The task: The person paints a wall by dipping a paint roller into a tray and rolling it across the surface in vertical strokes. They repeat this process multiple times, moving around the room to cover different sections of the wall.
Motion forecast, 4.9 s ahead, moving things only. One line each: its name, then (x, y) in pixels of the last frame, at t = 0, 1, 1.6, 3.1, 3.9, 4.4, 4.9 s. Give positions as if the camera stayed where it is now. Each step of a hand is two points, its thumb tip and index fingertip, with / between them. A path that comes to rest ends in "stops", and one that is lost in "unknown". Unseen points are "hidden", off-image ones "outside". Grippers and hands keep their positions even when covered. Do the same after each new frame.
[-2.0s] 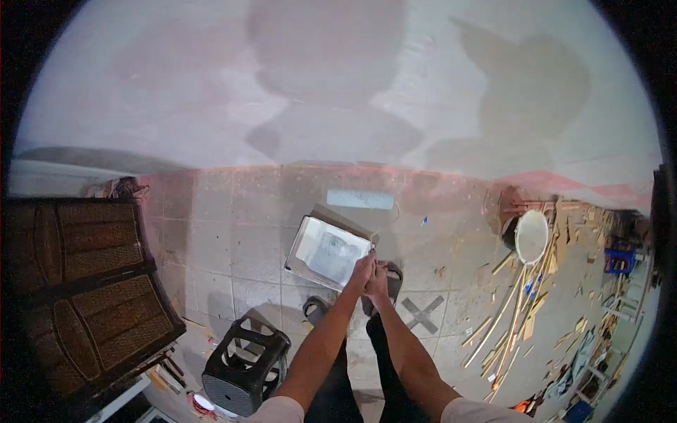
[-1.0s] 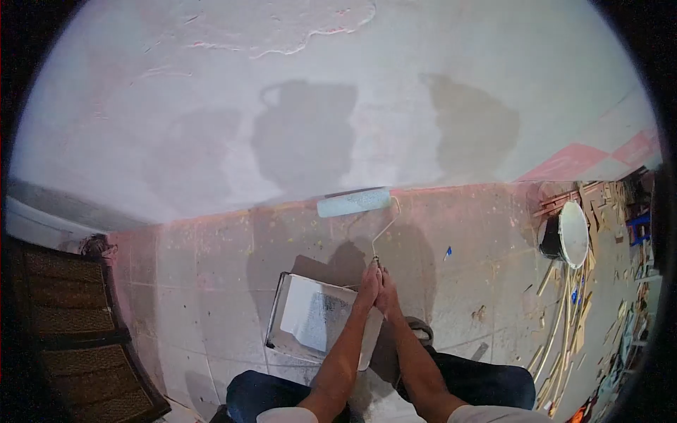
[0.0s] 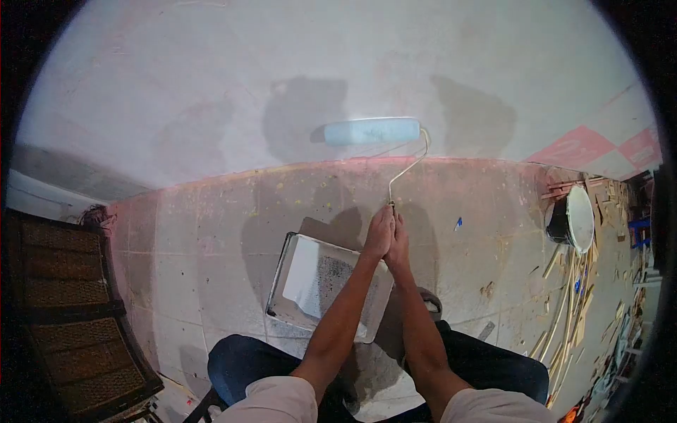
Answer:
paint roller with light blue sleeve: (373, 131) (392, 1) (374, 131) (382, 74) outside hidden hidden
left hand: (387, 208)/(395, 208) (414, 132)/(427, 154) (389, 201)/(395, 219) (404, 176)/(416, 199) (479, 38)/(514, 87) unknown
right hand: (388, 221)/(391, 210) (417, 159)/(412, 141) (389, 222)/(393, 212) (407, 203)/(399, 195) (479, 111)/(459, 108) unknown

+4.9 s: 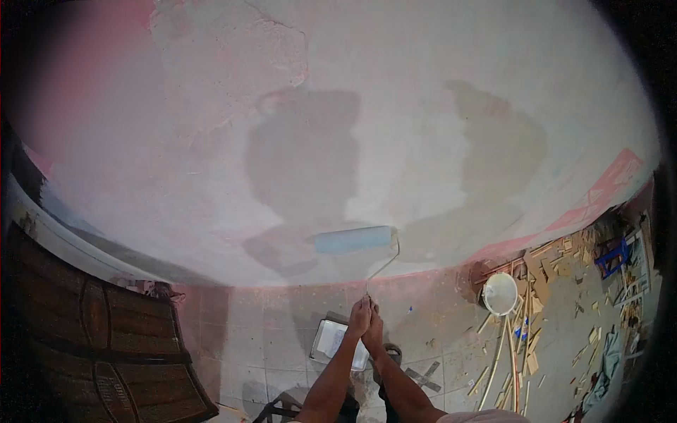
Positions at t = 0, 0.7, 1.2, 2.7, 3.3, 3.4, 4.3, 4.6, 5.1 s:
paint roller with light blue sleeve: (355, 239) (350, 201) (347, 192) (320, 82) (308, 93) (306, 100) (428, 105) (462, 108) outside
left hand: (366, 295)/(368, 309) (366, 280)/(374, 301) (363, 277)/(371, 298) (365, 219)/(385, 269) (360, 224)/(378, 276) (359, 226)/(374, 282) (455, 274)/(459, 313) (488, 238)/(493, 274) (550, 119)/(551, 179)
right hand: (361, 312)/(369, 298) (358, 306)/(366, 287) (361, 306)/(367, 287) (371, 290)/(379, 254) (361, 302)/(367, 263) (360, 295)/(364, 263) (444, 324)/(451, 285) (477, 284)/(475, 256) (532, 187)/(530, 146)

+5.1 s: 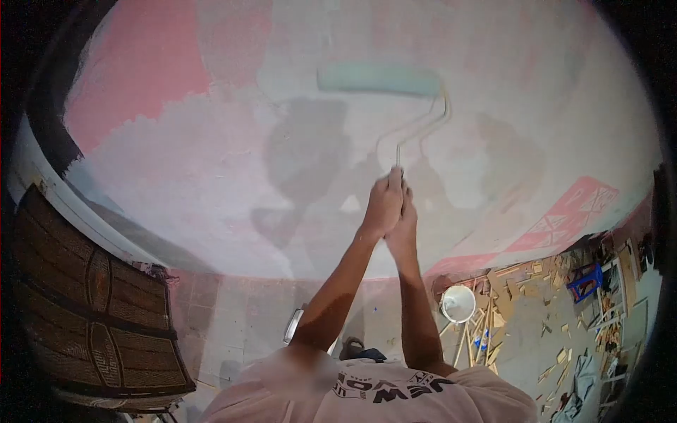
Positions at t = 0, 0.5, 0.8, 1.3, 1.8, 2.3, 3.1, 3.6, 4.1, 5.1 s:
paint roller with light blue sleeve: (381, 77) (379, 88) (376, 99) (354, 131) (346, 173) (356, 187) (419, 187) (436, 170) (462, 106) (480, 77)
left hand: (397, 166)/(401, 195) (396, 176)/(402, 203) (395, 201)/(374, 205) (227, 369)/(234, 360) outside outside (430, 270)/(437, 271) (453, 241)/(460, 247) (475, 193)/(478, 204) (487, 158)/(490, 182)
right hand: (386, 199)/(395, 179) (386, 206)/(395, 186) (380, 209)/(367, 214) (384, 213)/(378, 226) (378, 229)/(375, 238) (392, 259)/(389, 272) (435, 266)/(425, 272) (453, 253)/(441, 257) (466, 217)/(469, 198) (490, 178)/(474, 177)

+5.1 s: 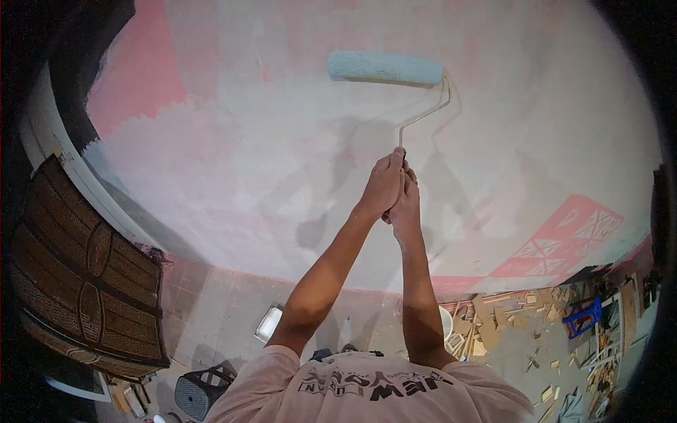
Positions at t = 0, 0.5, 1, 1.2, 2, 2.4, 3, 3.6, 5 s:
paint roller with light blue sleeve: (386, 68) (381, 157) (382, 149) (386, 100) (463, 156) (450, 165) (459, 164) (484, 107) (484, 105)
left hand: (398, 149)/(407, 175) (388, 224)/(391, 243) (390, 217)/(393, 237) (396, 176)/(400, 199) (461, 237)/(460, 252) (453, 245)/(453, 261) (470, 232)/(471, 249) (491, 181)/(493, 203) (490, 177)/(486, 201)
right hand: (400, 168)/(389, 169) (383, 243)/(380, 239) (382, 237)/(386, 225) (394, 198)/(389, 192) (452, 255)/(444, 249) (449, 263)/(439, 257) (465, 249)/(455, 247) (487, 200)/(475, 192) (479, 197)/(462, 198)

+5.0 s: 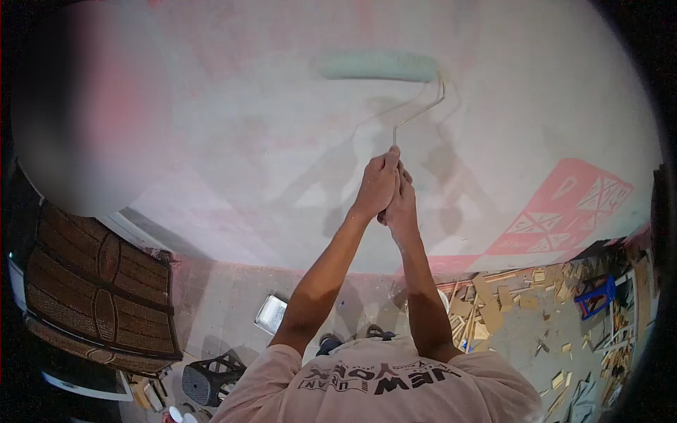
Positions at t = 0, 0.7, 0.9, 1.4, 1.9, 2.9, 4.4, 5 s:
paint roller with light blue sleeve: (380, 66) (377, 128) (372, 68) (439, 106) (442, 138) (437, 113) (374, 128) (289, 81)
left hand: (396, 146)/(400, 176) (391, 197)/(395, 220) (396, 149)/(403, 176) (455, 193)/(457, 216) (454, 209)/(456, 229) (453, 188)/(454, 209) (398, 212)/(403, 229) (312, 155)/(320, 178)
right hand: (392, 172)/(380, 175) (387, 218)/(386, 208) (398, 174)/(390, 173) (447, 218)/(441, 208) (448, 230)/(439, 226) (452, 207)/(446, 196) (395, 232)/(389, 229) (310, 182)/(314, 182)

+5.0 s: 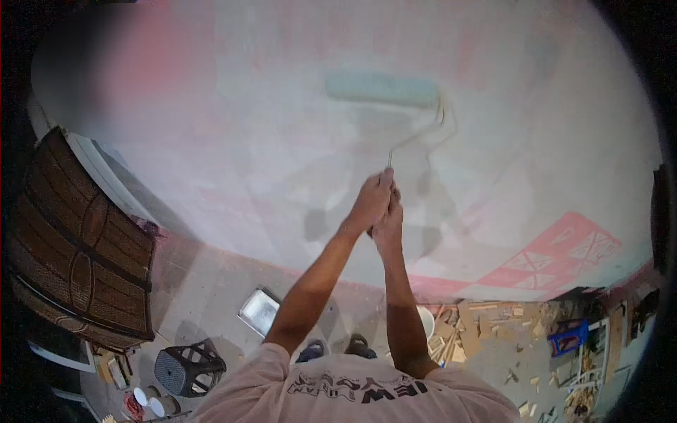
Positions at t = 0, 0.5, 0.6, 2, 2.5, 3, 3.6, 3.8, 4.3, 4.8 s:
paint roller with light blue sleeve: (383, 88) (365, 141) (360, 153) (315, 130) (309, 127) (306, 147) (283, 83) (255, 74) (224, 88) (246, 145)
left hand: (391, 168)/(391, 192) (365, 212)/(366, 231) (362, 219)/(363, 238) (314, 196)/(317, 217) (310, 191)/(314, 213) (311, 209)/(313, 229) (296, 155)/(303, 178) (270, 148)/(278, 174) (235, 147)/(241, 168) (247, 200)/(251, 217)
right hand: (377, 193)/(375, 192) (353, 230)/(351, 230) (350, 236)/(348, 236) (305, 215)/(303, 213) (303, 211)/(309, 207) (306, 227)/(307, 225) (283, 176)/(289, 177) (262, 173)/(264, 175) (228, 171)/(231, 175) (245, 213)/(240, 211)

